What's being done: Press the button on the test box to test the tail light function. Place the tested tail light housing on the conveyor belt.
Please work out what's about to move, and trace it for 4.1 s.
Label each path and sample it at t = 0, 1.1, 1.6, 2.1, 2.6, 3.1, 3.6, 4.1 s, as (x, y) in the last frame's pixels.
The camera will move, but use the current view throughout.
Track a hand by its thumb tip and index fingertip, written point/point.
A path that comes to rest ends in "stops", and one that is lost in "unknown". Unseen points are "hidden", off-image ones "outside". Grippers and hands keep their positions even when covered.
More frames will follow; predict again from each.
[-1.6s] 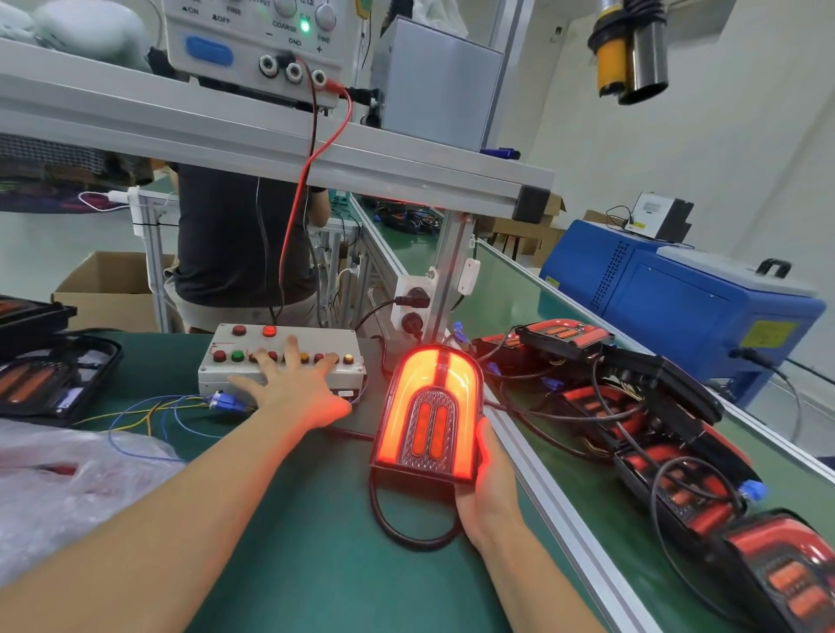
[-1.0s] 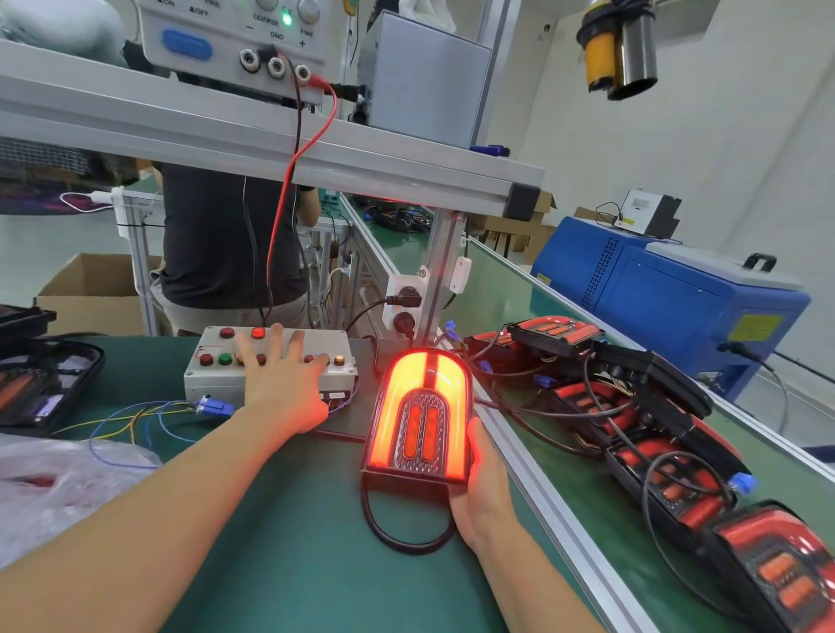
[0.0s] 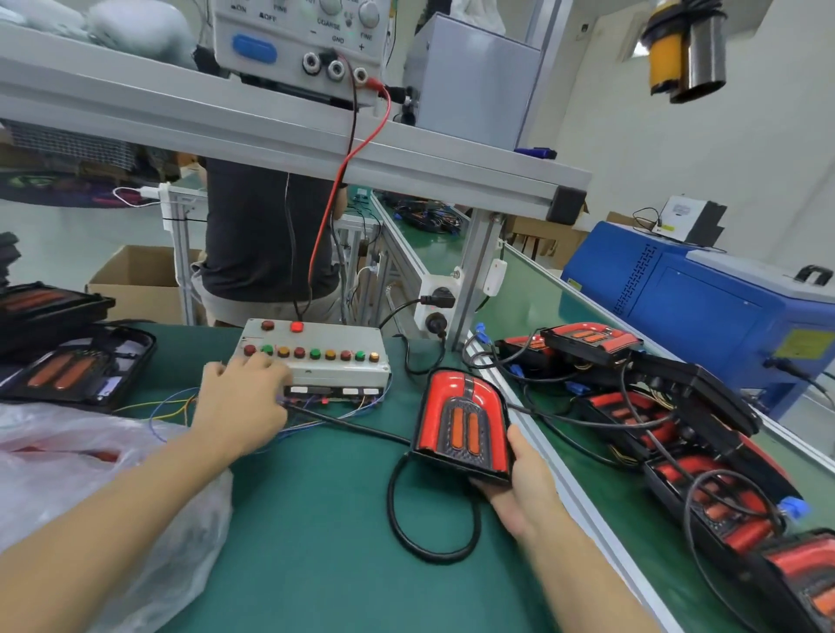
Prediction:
red tail light with black cable: (463, 424) (488, 435) (488, 435) (487, 437) (485, 415) (541, 416) outside hidden
white connector with colored wires: hidden (283, 393) (258, 388) (291, 410) stops
left hand: (270, 396)/(292, 372) (293, 400)/(315, 390) (228, 408)/(244, 387) (468, 442)/(443, 439) (446, 436)/(454, 433) (472, 429)/(482, 416) (470, 397)/(490, 382) unknown
right hand: (503, 426)/(477, 424) (297, 395)/(306, 369) (423, 339)/(417, 344) (493, 413)/(504, 435) (470, 417)/(474, 413) (509, 423)/(491, 418) (829, 432)/(809, 431) unknown

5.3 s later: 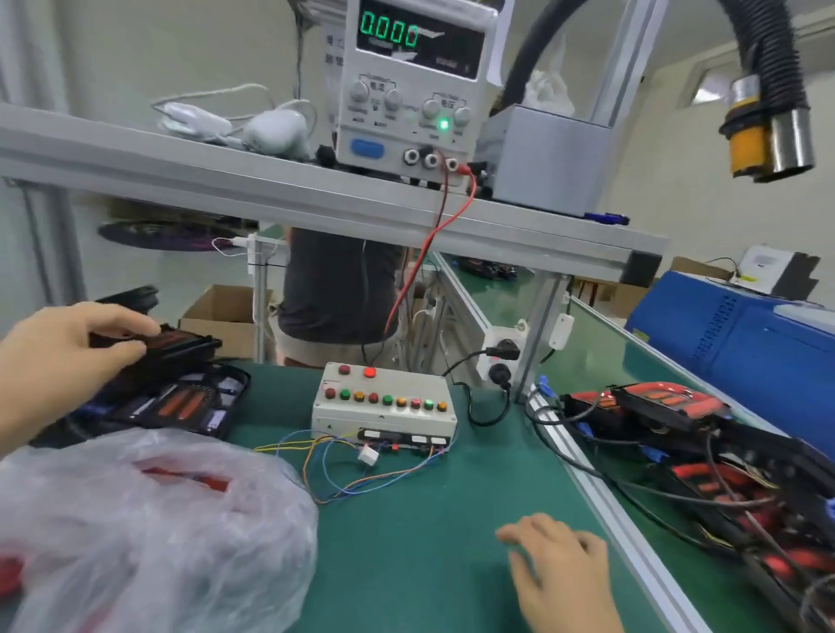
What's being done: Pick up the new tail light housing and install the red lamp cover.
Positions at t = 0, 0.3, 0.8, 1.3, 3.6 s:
black tail light housing with cable: (163, 348) (135, 348) (123, 350) (109, 335) (501, 501)

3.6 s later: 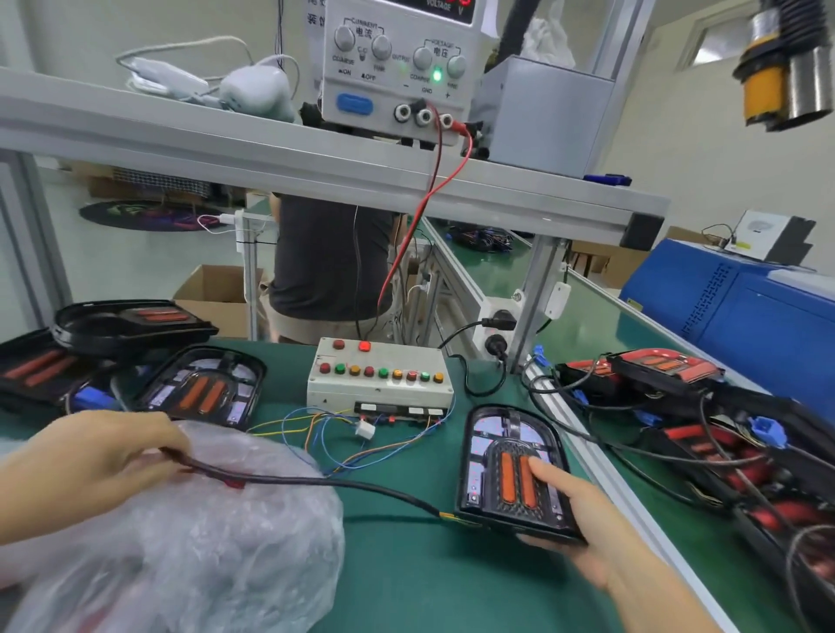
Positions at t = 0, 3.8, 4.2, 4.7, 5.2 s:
black tail light housing with cable: (515, 472) (454, 493) (439, 446) (439, 446) (469, 498)
curved red lamp cover: hidden (381, 391) (476, 416) (513, 441) (494, 461)
left hand: (159, 467)/(177, 462) (359, 405)/(361, 407) (485, 477)/(483, 481) (418, 410)/(395, 414) (417, 440)/(420, 433)
right hand: (520, 469)/(505, 482) (466, 479)/(474, 472) (478, 440)/(456, 453) (528, 481)/(519, 454) (511, 477)/(509, 444)

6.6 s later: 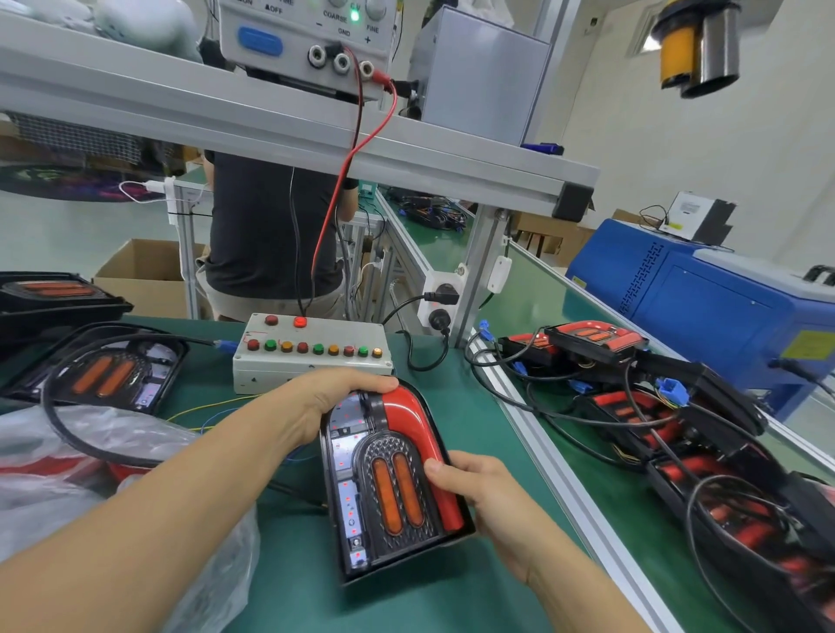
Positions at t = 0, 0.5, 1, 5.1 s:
black tail light housing with cable: (394, 480) (390, 474) hidden (400, 464)

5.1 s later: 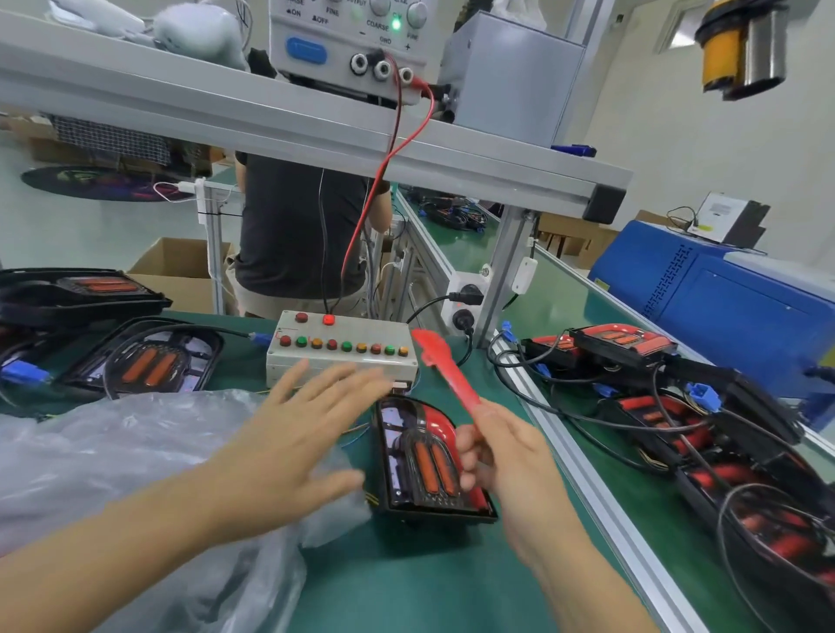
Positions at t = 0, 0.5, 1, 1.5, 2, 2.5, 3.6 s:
black tail light housing with cable: (431, 459) (431, 459) (431, 459) (414, 460) (434, 463) (438, 454) (439, 423)
curved red lamp cover: (450, 437) (450, 437) (454, 444) (457, 451) (460, 456) (471, 449) (474, 397)
curved red lamp cover: (450, 372) (469, 386) (445, 426) (444, 440) (405, 459) (404, 434) (390, 417)
clear plastic bag of red covers: (150, 502) (144, 494) (133, 481) stops
right hand: (471, 405)/(447, 405) (496, 431)/(474, 434) (466, 440)/(450, 454) (434, 459)/(445, 415) (417, 506)/(419, 483) (396, 498)/(410, 468) (387, 507)/(377, 486)

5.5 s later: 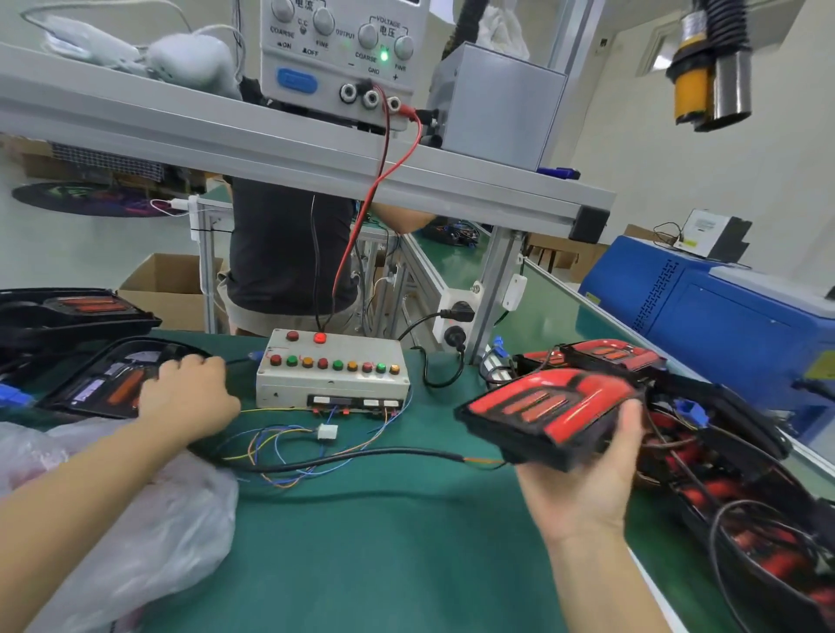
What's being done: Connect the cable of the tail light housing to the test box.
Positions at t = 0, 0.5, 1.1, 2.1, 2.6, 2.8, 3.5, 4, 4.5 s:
black tail light housing with cable: (551, 415) (486, 457) (485, 453) (465, 437) (465, 437) (465, 437) (465, 437) (465, 437) (471, 443)
curved red lamp cover: (590, 407) (519, 449) (504, 433) (488, 432) (488, 432) (488, 432) (488, 432) (488, 432) (500, 431)
curved red lamp cover: (515, 392) (450, 440) (457, 436) (446, 419) (437, 405) (437, 405) (437, 405) (437, 405) (444, 419)
white connector with colored wires: (327, 432) (327, 432) (327, 432) (327, 432) (344, 406) (353, 400) (341, 394) (328, 432) (334, 429)
left hand: (221, 397)/(214, 364) (200, 355)/(198, 367) (338, 418)/(334, 415) (306, 427)/(322, 406) (328, 414)/(344, 405) (339, 404)/(358, 390) (342, 393)/(354, 379) (322, 409)/(323, 418) (251, 386)/(272, 346)
right hand: (671, 407)/(612, 375) (517, 432)/(506, 434) (516, 435)/(508, 438) (411, 396)/(402, 363) (380, 405)/(373, 388) (386, 405)/(378, 389) (369, 396)/(357, 381) (435, 449)/(431, 428) (493, 444)/(495, 471)

